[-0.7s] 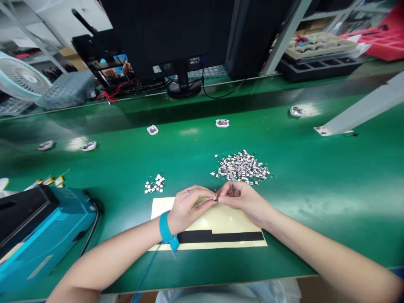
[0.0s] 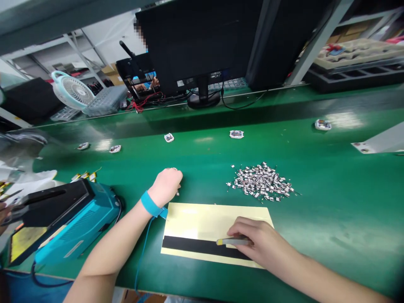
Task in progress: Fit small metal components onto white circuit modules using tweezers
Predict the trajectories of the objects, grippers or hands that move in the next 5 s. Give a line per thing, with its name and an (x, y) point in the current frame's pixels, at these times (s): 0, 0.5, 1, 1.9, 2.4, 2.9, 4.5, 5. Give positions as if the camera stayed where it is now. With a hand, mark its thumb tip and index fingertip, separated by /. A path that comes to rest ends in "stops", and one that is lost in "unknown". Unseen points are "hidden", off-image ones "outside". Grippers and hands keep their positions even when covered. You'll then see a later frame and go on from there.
metal tweezers with white tips and yellow end: (235, 242) (225, 252) (221, 255) (255, 193) (248, 197) (249, 201) hidden hidden
white circuit module: (169, 137) (169, 137) (169, 137) (169, 137) (169, 137) (169, 137) (145, 142) (146, 140)
small metal component: hidden hidden hidden (223, 191) (231, 207) (231, 208) hidden hidden
left hand: (175, 183)/(175, 186) (189, 179)/(191, 183) (221, 191)/(219, 189) (224, 192)/(227, 188) (226, 210)/(238, 201) (227, 213)/(240, 202) (152, 143)/(146, 142) (152, 145)/(143, 135)
right hand: (242, 240)/(230, 241) (234, 250)/(223, 242) (236, 247)/(231, 248) (239, 203)/(240, 208) (233, 208)/(238, 216) (234, 210)/(238, 217) unknown

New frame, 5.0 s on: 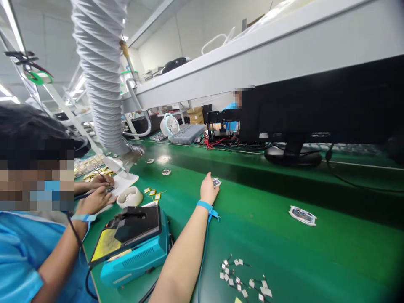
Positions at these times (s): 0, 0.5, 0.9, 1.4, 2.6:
white circuit module: (216, 182) (245, 174) hidden hidden hidden
left hand: (216, 186)/(211, 173) (245, 177)/(231, 158) unknown

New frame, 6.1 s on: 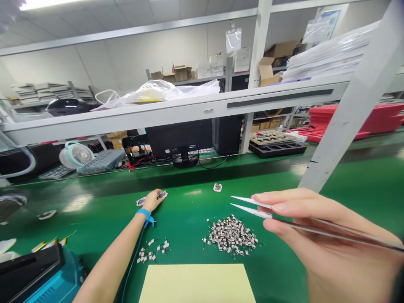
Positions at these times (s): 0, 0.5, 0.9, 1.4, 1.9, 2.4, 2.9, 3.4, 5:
metal tweezers with white tips and yellow end: (312, 225) (258, 231) (197, 243) (229, 243) (226, 247) (214, 248) hidden hidden (215, 257)
white circuit module: (162, 194) (188, 211) (193, 224) (196, 229) (196, 233) (192, 235) (189, 234) (184, 232) (175, 227)
left hand: (165, 194)/(162, 192) (190, 225)/(189, 197) (190, 234)/(195, 227) (192, 244)/(186, 246) (196, 251)/(190, 252) (195, 255)/(187, 244) (197, 259)/(186, 244) (198, 257)/(187, 239) (197, 258)/(185, 242)
right hand: (264, 214)/(275, 214) (215, 231)/(217, 223) (206, 270)/(208, 254) (216, 252)/(212, 243) (216, 261)/(217, 251) (227, 264)/(221, 262) unknown

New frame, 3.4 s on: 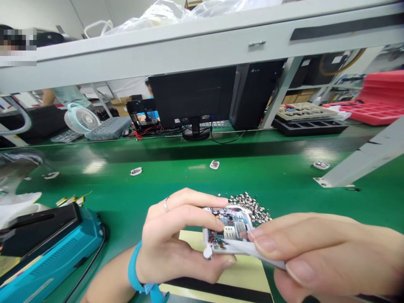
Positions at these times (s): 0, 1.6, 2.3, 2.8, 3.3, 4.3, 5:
metal tweezers with white tips and yellow end: hidden (273, 264) hidden hidden hidden (342, 191) (341, 219)
white circuit module: (229, 229) (229, 232) (229, 237) (184, 153) (182, 156) (176, 165) (176, 165)
white circuit module: (214, 164) (214, 164) (214, 164) (214, 164) (209, 165) (277, 175) (237, 190)
left hand: (241, 258)/(222, 230) (243, 261)/(219, 233) (237, 260)/(221, 236) (185, 158)/(180, 159) (198, 169)/(201, 164) (227, 186)/(229, 156) (232, 208)/(227, 203)

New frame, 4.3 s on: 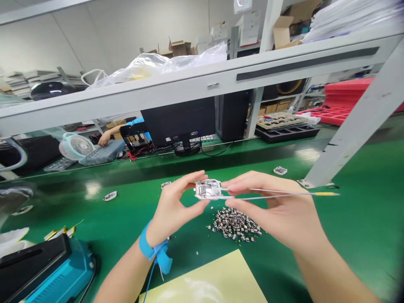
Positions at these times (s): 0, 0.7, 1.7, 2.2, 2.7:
metal tweezers with white tips and yellow end: (275, 194) (266, 216) (259, 238) (254, 240) (255, 238)
white circuit module: (208, 189) (209, 204) (209, 225) stops
left hand: (207, 199)/(204, 172) (207, 219)/(200, 215) (213, 249)/(201, 229) (213, 247)/(201, 228) (213, 243)/(200, 223)
right hand: (228, 198)/(230, 193) (220, 217)/(221, 214) (240, 249)/(242, 246) (236, 275)/(238, 247) (238, 247)/(240, 244)

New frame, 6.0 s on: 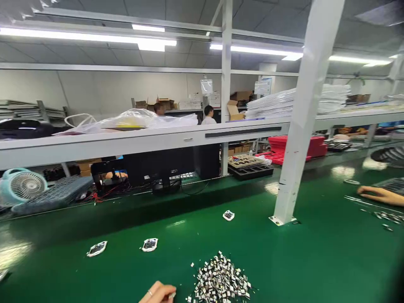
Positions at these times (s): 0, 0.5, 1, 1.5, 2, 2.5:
metal tweezers with white tips and yellow end: hidden hidden hidden (216, 280) (215, 295) (207, 300)
small metal component: hidden hidden (183, 284) outside outside outside

